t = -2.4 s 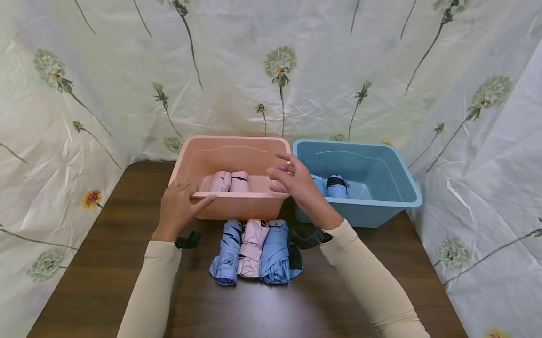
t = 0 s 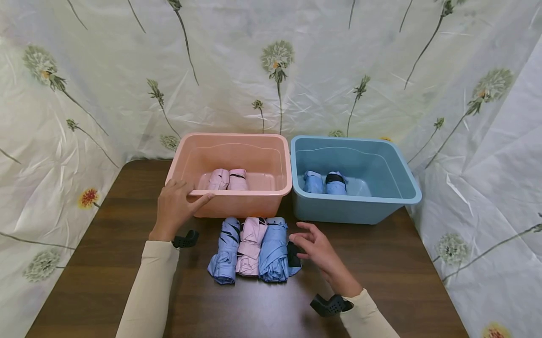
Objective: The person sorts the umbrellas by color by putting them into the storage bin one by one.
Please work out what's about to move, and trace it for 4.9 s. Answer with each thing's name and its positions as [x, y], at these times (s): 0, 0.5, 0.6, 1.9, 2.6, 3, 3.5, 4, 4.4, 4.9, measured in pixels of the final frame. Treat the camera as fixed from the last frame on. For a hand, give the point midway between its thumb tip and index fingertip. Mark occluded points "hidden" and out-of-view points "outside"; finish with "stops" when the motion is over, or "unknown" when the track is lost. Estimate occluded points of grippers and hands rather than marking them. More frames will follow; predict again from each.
folded blue umbrella: [274, 251] [274, 251] [274, 251] [274, 251] [275, 250] [276, 251] [281, 251] [285, 250] [290, 248] [297, 248]
right hand: [303, 227] [302, 232] [301, 232] [284, 223] [285, 225] [284, 228] [289, 229] [293, 228] [298, 226] [305, 227]

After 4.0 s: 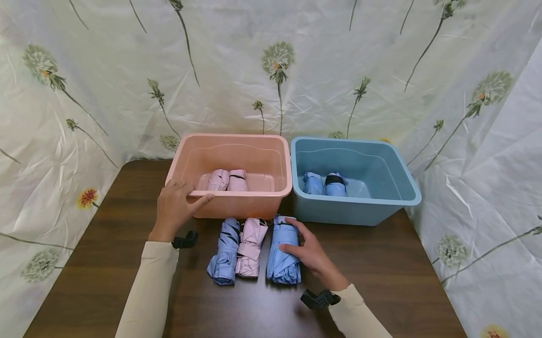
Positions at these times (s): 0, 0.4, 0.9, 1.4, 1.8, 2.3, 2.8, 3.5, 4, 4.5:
folded blue umbrella: [285, 251] [289, 250] [296, 250] [304, 250] [314, 249] [325, 243] [338, 229] [356, 207] [368, 191] [374, 180]
right hand: [293, 229] [298, 228] [305, 228] [314, 227] [323, 227] [335, 222] [350, 207] [368, 187] [381, 171] [385, 160]

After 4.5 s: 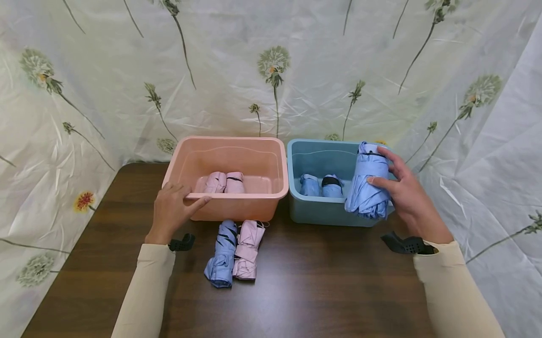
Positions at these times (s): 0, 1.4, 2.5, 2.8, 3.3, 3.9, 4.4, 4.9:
folded blue umbrella: [369, 181] [365, 171] [364, 179] [364, 181] [364, 182] [352, 190] stops
right hand: [379, 161] [374, 154] [370, 166] [370, 169] [369, 170] [373, 169] [372, 168] [373, 164]

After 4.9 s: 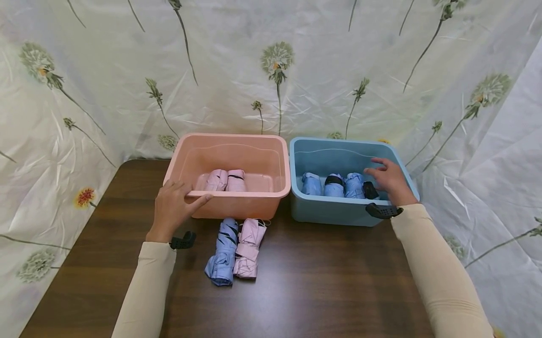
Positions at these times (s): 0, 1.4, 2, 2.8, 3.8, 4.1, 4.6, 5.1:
right hand: [376, 163] [373, 154] [356, 159] [334, 171] [315, 194] [306, 203] [291, 215] [283, 226]

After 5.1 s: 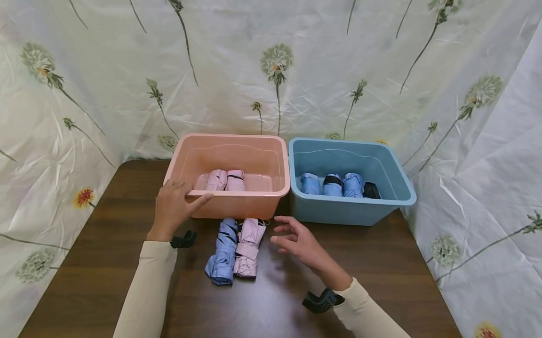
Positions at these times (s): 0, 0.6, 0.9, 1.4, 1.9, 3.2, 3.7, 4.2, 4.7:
right hand: [283, 225] [276, 229] [273, 230] [268, 231] [262, 231] [252, 235] stops

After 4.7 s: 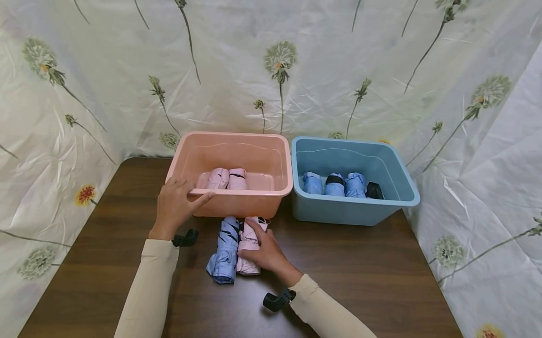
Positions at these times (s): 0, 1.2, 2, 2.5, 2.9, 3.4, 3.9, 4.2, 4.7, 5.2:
folded pink umbrella: [252, 247] [258, 250] [261, 249] [262, 246] [263, 244] [264, 240] [265, 229] [267, 215] [269, 193] [269, 177]
right hand: [254, 232] [261, 236] [264, 236] [268, 232] [269, 229] [270, 227] [272, 216] [275, 203] [277, 181] [277, 164]

